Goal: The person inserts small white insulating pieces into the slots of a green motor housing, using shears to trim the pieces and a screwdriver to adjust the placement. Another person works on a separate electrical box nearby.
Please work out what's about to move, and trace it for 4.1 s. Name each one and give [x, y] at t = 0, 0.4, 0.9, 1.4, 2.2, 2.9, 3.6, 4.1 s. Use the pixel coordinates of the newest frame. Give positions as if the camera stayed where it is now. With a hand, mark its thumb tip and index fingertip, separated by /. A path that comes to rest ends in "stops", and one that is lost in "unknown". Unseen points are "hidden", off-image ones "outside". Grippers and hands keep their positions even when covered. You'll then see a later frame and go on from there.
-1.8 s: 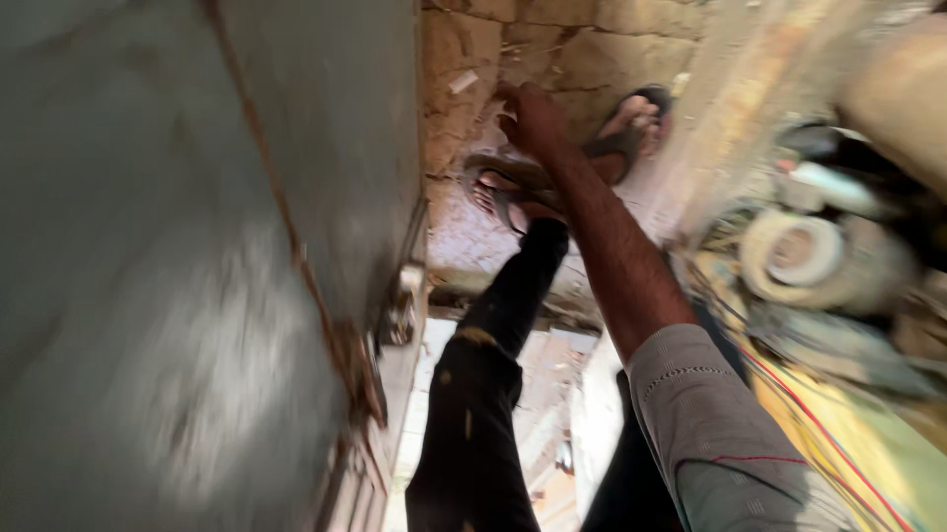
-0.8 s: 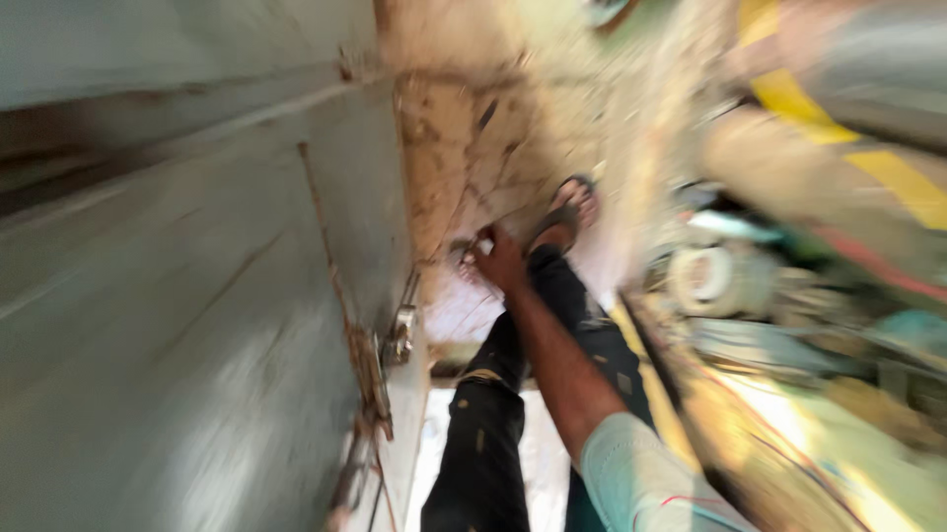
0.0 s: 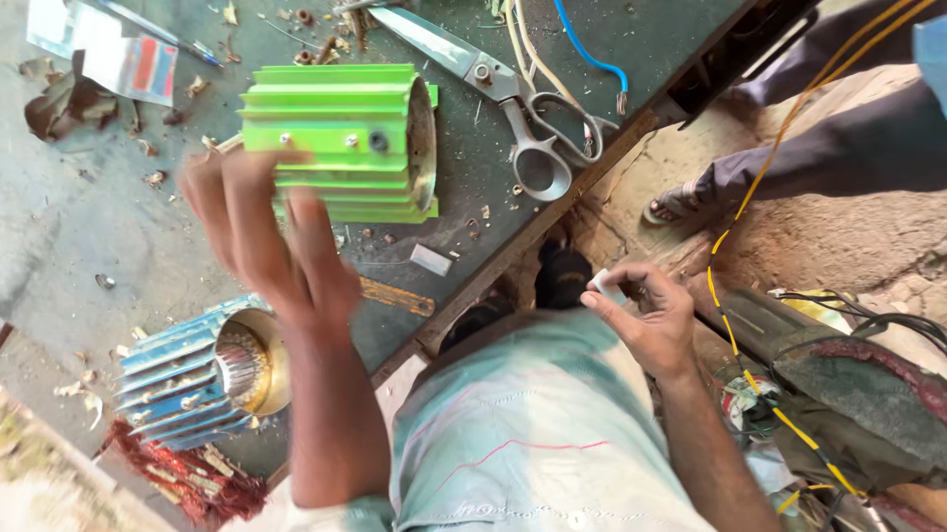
small white insulating piece: [599, 281] [626, 249] [568, 226] [513, 253] [506, 271] [503, 279] [483, 275] hidden
green finned motor housing: [340, 142] [302, 195] [287, 235] [284, 270] [278, 311] [284, 314] [281, 311] [290, 323]
left hand: [313, 205]/[305, 175] [334, 185]/[302, 130] [286, 267]/[267, 221] [307, 297]/[273, 281] [306, 372]/[274, 355] [304, 368]/[275, 358] [287, 373]/[272, 361] [292, 394]/[276, 375]
right hand: [591, 297]/[606, 279] [616, 274]/[627, 249] [566, 270]/[578, 241] [530, 311]/[517, 263] [521, 318]/[507, 272] [520, 325]/[508, 280] [472, 335]/[488, 321] [426, 339]/[418, 330]

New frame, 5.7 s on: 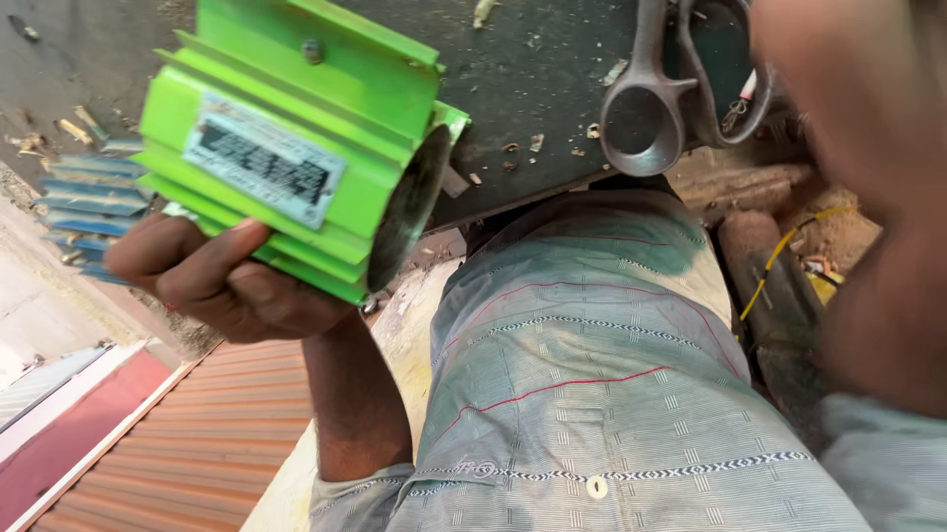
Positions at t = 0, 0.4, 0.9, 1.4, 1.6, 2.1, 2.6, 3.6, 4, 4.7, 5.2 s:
green finned motor housing: [296, 152] [303, 145] [302, 144] [302, 137] [306, 133] [305, 129] [301, 140] [307, 150] [301, 142] [306, 149] [305, 127]
green-handled screwdriver: hidden [507, 236] [475, 236] [453, 253] [445, 258] [450, 238] [474, 243] [450, 245] [452, 238] [458, 237] [576, 144]
left hand: [245, 288]/[252, 226] [245, 275]/[245, 206] [245, 278]/[248, 209] [236, 282]/[243, 206] [242, 287]/[245, 199] [245, 284]/[241, 195] [229, 291]/[237, 203] [263, 285]/[245, 211] [303, 278]/[278, 229] [246, 287]/[252, 217] [226, 277]/[243, 189]
right hand: [751, 101]/[785, 32] [533, 265]/[526, 199] [501, 257]/[486, 204] [505, 271]/[463, 239] [509, 276]/[461, 241] [501, 257]/[473, 217] [516, 252]/[503, 214] [482, 277]/[459, 207] [479, 277]/[457, 199] [502, 251]/[456, 199] [571, 224]/[612, 96]

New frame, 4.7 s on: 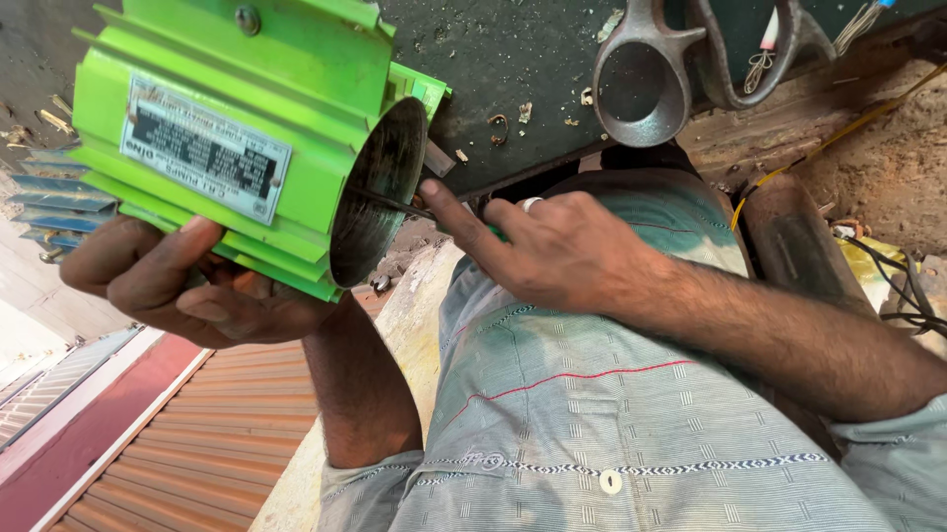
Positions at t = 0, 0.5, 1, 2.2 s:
green finned motor housing: [254, 145] [246, 122] [245, 108] [241, 114]
green-handled screwdriver: [448, 222] [564, 118] outside outside
left hand: [196, 301]/[206, 221] [165, 295]/[190, 193] [156, 293]/[178, 187] [170, 304]/[195, 207]
right hand: [491, 237]/[437, 185] [549, 214]/[591, 66] [361, 200]/[361, 172] [404, 205]/[414, 207]

